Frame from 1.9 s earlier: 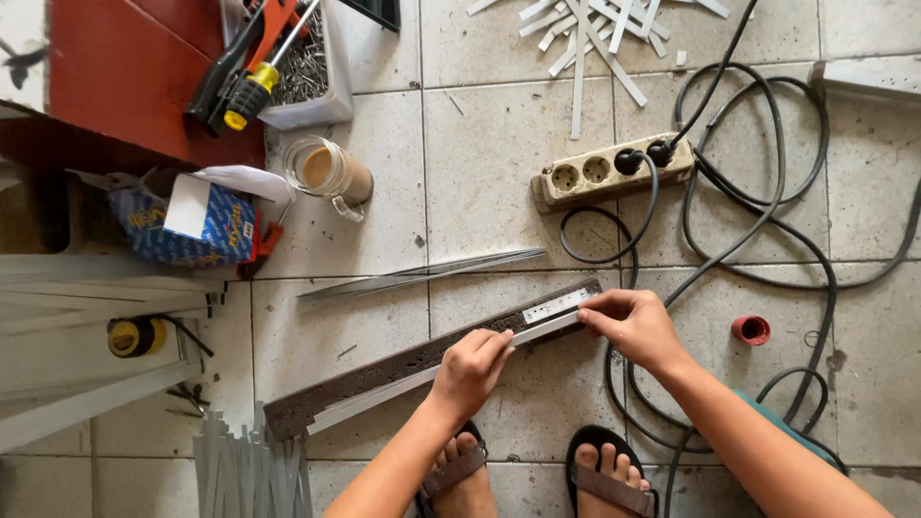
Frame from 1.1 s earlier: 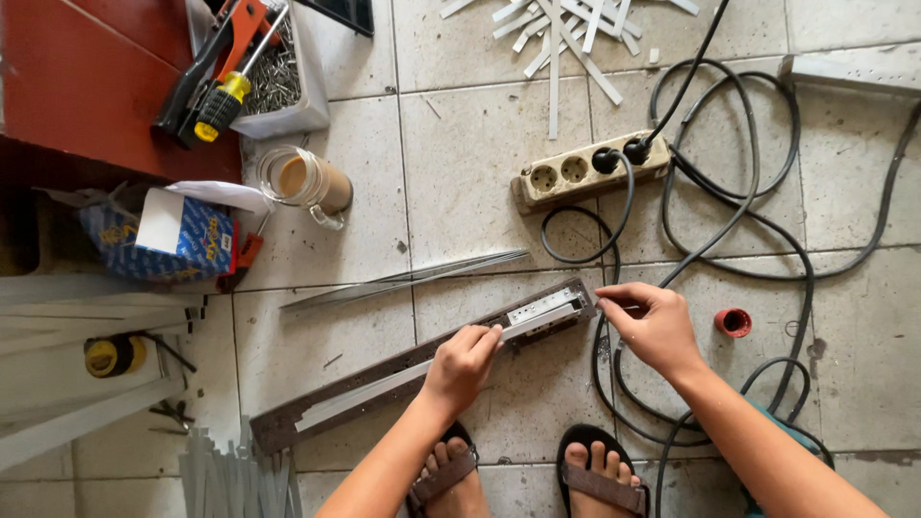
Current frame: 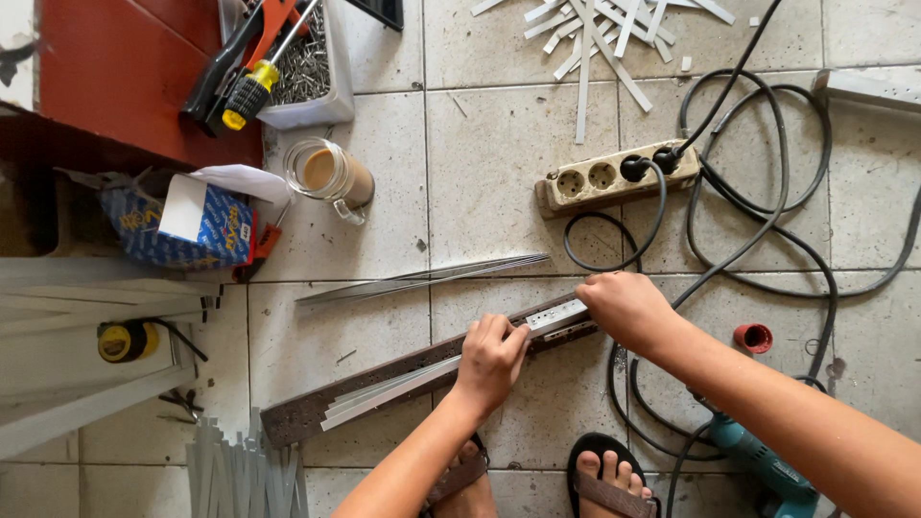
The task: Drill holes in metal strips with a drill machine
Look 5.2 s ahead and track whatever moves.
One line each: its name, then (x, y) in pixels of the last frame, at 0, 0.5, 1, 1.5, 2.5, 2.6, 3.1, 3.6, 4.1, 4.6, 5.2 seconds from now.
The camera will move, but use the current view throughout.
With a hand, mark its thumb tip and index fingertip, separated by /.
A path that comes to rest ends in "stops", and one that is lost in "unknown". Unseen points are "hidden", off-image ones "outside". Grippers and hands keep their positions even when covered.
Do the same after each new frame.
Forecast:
teal electric drill: (760, 458) (760, 458) (760, 458) (760, 458) (859, 381) (865, 382) (719, 374) (715, 358) (678, 342) (667, 358) (653, 352)
beige power strip: (619, 178) (619, 178) (619, 178) (619, 178) (622, 137) (625, 129) (627, 100) stops

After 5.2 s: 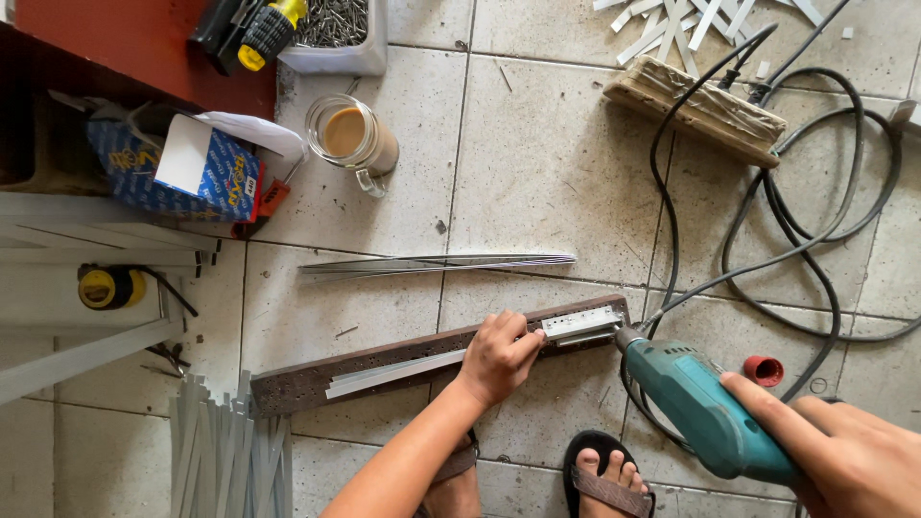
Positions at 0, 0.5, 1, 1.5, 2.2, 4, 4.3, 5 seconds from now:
bundle of metal strips: (469, 355) (470, 355) (470, 354) (470, 353) (467, 350) (487, 393) (506, 442) (373, 379)
teal electric drill: (705, 413) (705, 412) (704, 411) (705, 409) (696, 400) (810, 513) stops
left hand: (539, 333)/(531, 342) (538, 334)/(530, 344) (539, 333)/(531, 342) (537, 334)/(531, 343) (538, 334)/(530, 344) (539, 371)/(540, 378) (551, 433)/(550, 431) (260, 330)/(275, 338)

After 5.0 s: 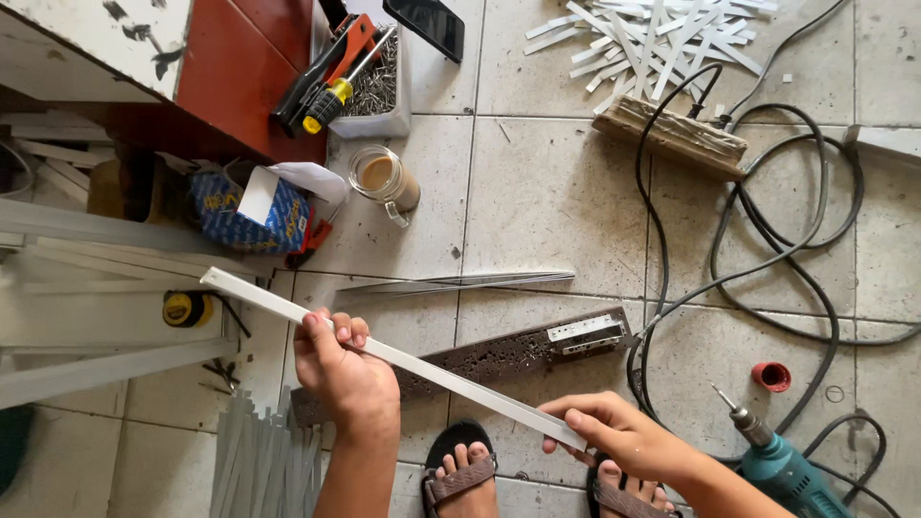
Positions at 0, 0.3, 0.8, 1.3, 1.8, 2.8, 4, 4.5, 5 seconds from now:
bundle of metal strips: (396, 357) (392, 350) (457, 359) (458, 404) (519, 429) (538, 439) (479, 394) (480, 372) (479, 371)
left hand: (308, 314)/(319, 321) (313, 317)/(324, 324) (475, 447)/(468, 441) (592, 380)/(590, 349) (585, 397)/(584, 418) (594, 416)/(592, 438) (482, 398)/(480, 392) (483, 377)/(480, 373) (482, 374)/(481, 369)
right hand: (566, 415)/(529, 417) (573, 408)/(547, 407) (616, 352)/(603, 354) (597, 372)/(584, 369) (599, 390)/(597, 375) (606, 414)/(600, 407) (627, 359)/(626, 374) (609, 335)/(610, 335) (615, 343)/(613, 336)

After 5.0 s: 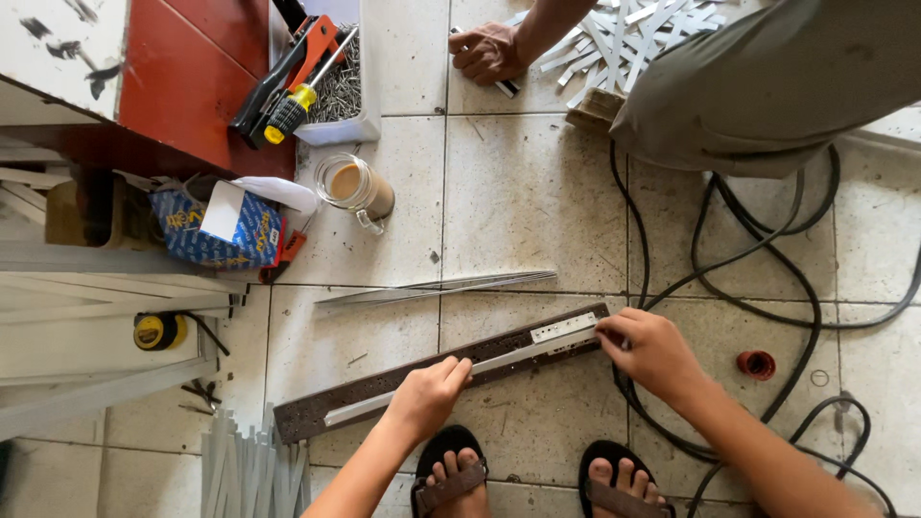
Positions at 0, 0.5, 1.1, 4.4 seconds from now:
teal electric drill: (787, 474) (787, 474) (787, 474) (672, 340)
left hand: (467, 375)/(465, 371) (472, 372)/(466, 372) (472, 363)/(476, 354) (518, 345)/(523, 345)
right hand: (599, 337)/(597, 330) (602, 324)/(606, 320) (598, 316)/(593, 322) (762, 392)/(742, 369)

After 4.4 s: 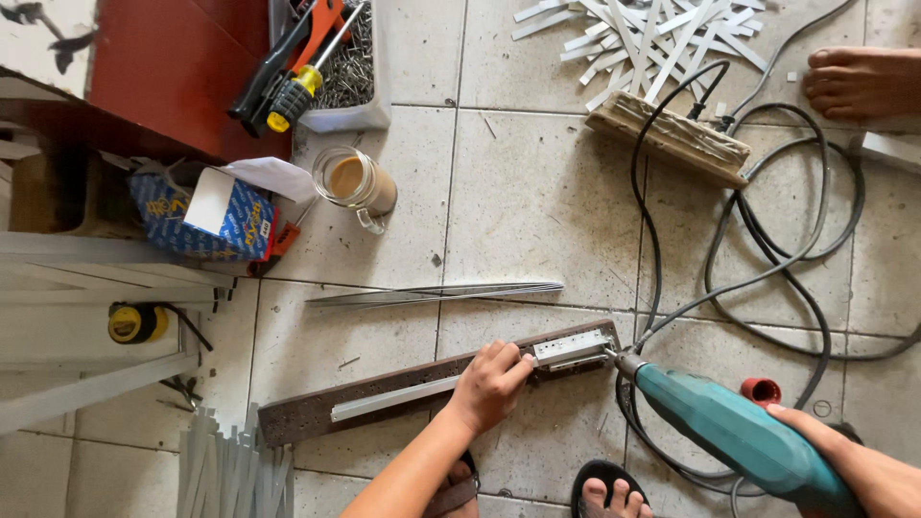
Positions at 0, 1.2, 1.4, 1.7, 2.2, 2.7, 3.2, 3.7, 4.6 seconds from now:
teal electric drill: (741, 436) (681, 412) (679, 412) (676, 413) (672, 411) (674, 411) (677, 414) (662, 414) (671, 452)
right hand: (774, 428)/(750, 399) (779, 465)/(692, 377) (771, 461)/(688, 378) (740, 474)/(684, 380) (760, 455)/(681, 377) (752, 463)/(681, 378) (777, 460)/(679, 379) (737, 449)/(665, 377) (767, 513)/(672, 409)

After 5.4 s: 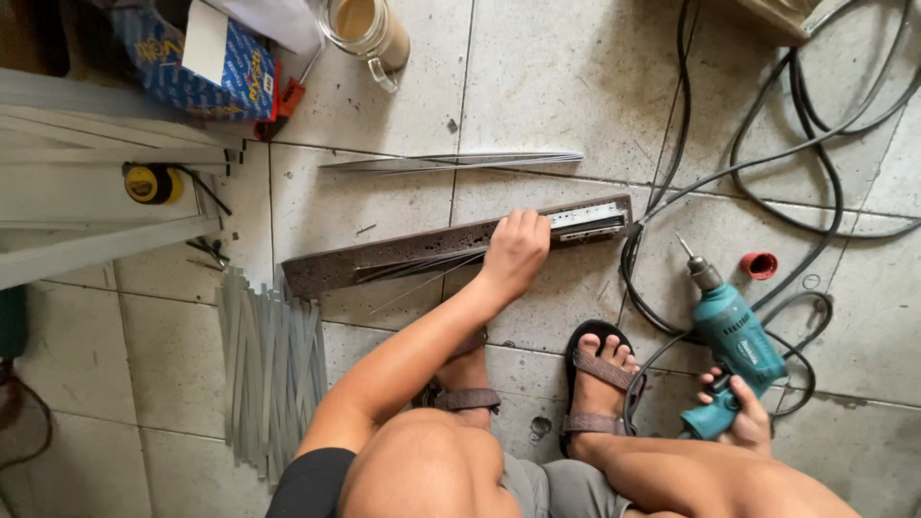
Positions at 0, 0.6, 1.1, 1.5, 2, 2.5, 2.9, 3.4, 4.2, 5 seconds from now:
bundle of metal strips: (489, 249) (500, 299) (525, 311) (528, 317) (563, 271) (474, 187) (467, 181) stops
bundle of metal strips: hidden hidden hidden hidden hidden hidden hidden hidden (267, 385) (537, 322)
left hand: (524, 234)/(536, 238) (544, 294)/(542, 293) (554, 317)/(550, 312) (563, 307)/(571, 297) (515, 302)/(507, 278) (432, 188)/(427, 188) (421, 177)/(418, 176) (277, 258)/(257, 250) (261, 361)/(269, 354) (522, 331)/(514, 358)
right hand: (735, 377)/(714, 371) (718, 352)/(750, 325) (642, 304)/(653, 299) (652, 288)/(647, 268) (737, 228)/(727, 226) (670, 254)/(670, 229) (658, 269)/(650, 255) (607, 338)/(597, 335) (571, 357)/(565, 353) (609, 297)/(636, 233)

